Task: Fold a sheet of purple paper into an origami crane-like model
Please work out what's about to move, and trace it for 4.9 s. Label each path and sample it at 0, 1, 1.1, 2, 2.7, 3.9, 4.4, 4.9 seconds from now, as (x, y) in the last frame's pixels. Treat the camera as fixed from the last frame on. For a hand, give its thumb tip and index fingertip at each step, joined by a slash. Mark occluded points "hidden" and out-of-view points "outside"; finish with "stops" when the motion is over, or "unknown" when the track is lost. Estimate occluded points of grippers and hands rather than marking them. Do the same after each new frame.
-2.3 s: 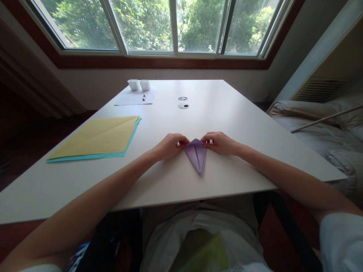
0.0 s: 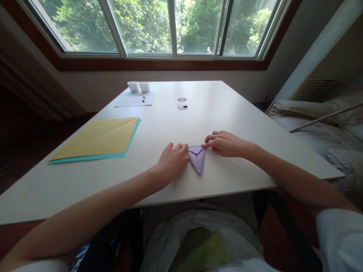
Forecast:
purple origami paper: (197, 157) (197, 145) (197, 144) (193, 146) (194, 145) (193, 146) (195, 145) (193, 141)
left hand: (183, 156)/(185, 155) (189, 140)/(188, 140) (190, 139)/(187, 138) (179, 142)/(186, 136) (185, 150)/(190, 145) (186, 151)/(188, 148) (185, 140)/(187, 142) (183, 138)/(184, 140)
right hand: (211, 147)/(203, 148) (203, 135)/(204, 140) (203, 134)/(204, 139) (200, 152)/(196, 145) (205, 151)/(199, 142) (206, 140)/(204, 141) (202, 142)/(200, 140) (206, 135)/(204, 135)

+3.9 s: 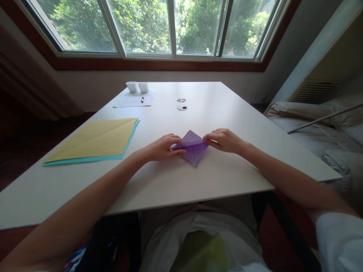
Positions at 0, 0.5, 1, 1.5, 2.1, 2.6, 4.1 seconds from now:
left hand: (186, 153)/(187, 149) (184, 142)/(186, 143) (182, 139)/(183, 141) (184, 135)/(179, 144) (185, 138)/(181, 145) (186, 139)/(183, 146) (184, 140)/(179, 147)
right hand: (206, 141)/(204, 143) (201, 144)/(199, 142) (205, 136)/(203, 136) (203, 139)/(204, 138) (205, 139)/(203, 138) (204, 139)/(202, 136) (203, 145)/(199, 135)

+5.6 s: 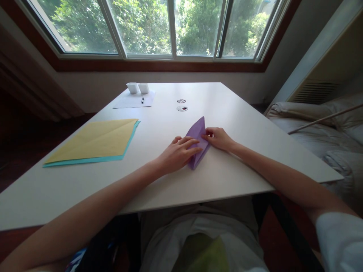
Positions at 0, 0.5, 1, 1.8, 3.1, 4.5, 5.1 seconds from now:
left hand: (191, 154)/(201, 150) (195, 157)/(203, 156) (195, 159)/(203, 157) (195, 159)/(204, 159) (194, 160)/(204, 157) (194, 154)/(192, 139) (195, 155)/(192, 139)
right hand: (203, 136)/(206, 139) (200, 141)/(204, 141) (201, 135)/(203, 135) (201, 126)/(204, 124) (201, 138)/(206, 140) (201, 137)/(203, 133) (203, 151)/(198, 145)

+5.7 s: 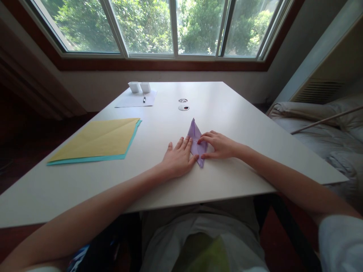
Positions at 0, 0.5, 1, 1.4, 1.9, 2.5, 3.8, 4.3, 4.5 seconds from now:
purple origami paper: (196, 144) (197, 144) (206, 154) (209, 157) (208, 157) (208, 158) (190, 142) (194, 143) (193, 145)
left hand: (199, 155)/(193, 140) (202, 161)/(194, 139) (204, 174)/(210, 155) (206, 178)/(212, 158) (207, 180)/(212, 158) (207, 180)/(212, 158) (183, 149)/(189, 148) (189, 145)/(191, 147) (191, 149)/(194, 144)
right hand: (202, 158)/(198, 144) (205, 161)/(198, 145) (208, 135)/(207, 132) (209, 133)/(207, 133) (208, 133)/(204, 131) (202, 139)/(201, 133) (209, 152)/(205, 151) (199, 145)/(197, 146) (200, 148)/(195, 149)

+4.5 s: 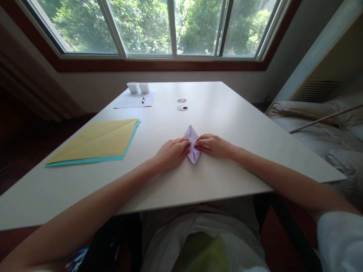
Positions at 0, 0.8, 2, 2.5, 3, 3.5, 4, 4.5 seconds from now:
left hand: (190, 149)/(193, 144) (196, 166)/(192, 142) (192, 149)/(191, 142) (197, 155)/(189, 137) (197, 166)/(189, 136) (195, 159)/(196, 149) (200, 178)/(199, 152) (187, 162)/(184, 152)
right hand: (198, 148)/(194, 149) (195, 164)/(194, 149) (200, 172)/(193, 148) (196, 144)/(192, 144) (198, 159)/(192, 142) (199, 158)/(189, 141) (200, 146)/(194, 132) (202, 136)/(203, 135)

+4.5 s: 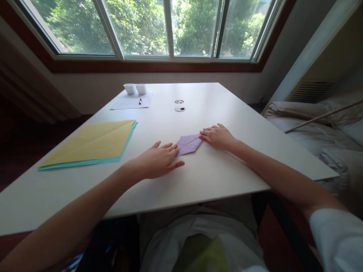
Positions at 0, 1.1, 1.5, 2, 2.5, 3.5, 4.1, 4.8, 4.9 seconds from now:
purple origami paper: (189, 144) (190, 147) (194, 124) (187, 142) (189, 147) stops
left hand: (184, 163)/(181, 153) (182, 150)/(182, 140) (169, 134)/(169, 123) (181, 148)/(186, 144) (184, 150)/(188, 145) (181, 154)/(186, 148) (185, 160)/(188, 152) (185, 158)/(185, 152) (185, 156)/(183, 151)
right hand: (199, 137)/(200, 136) (199, 149)/(195, 142) (208, 126)/(207, 124) (194, 157)/(188, 150) (198, 148)/(191, 146) (204, 151)/(197, 148) (203, 157)/(197, 152) (201, 146)/(200, 147) (201, 140)/(200, 141)

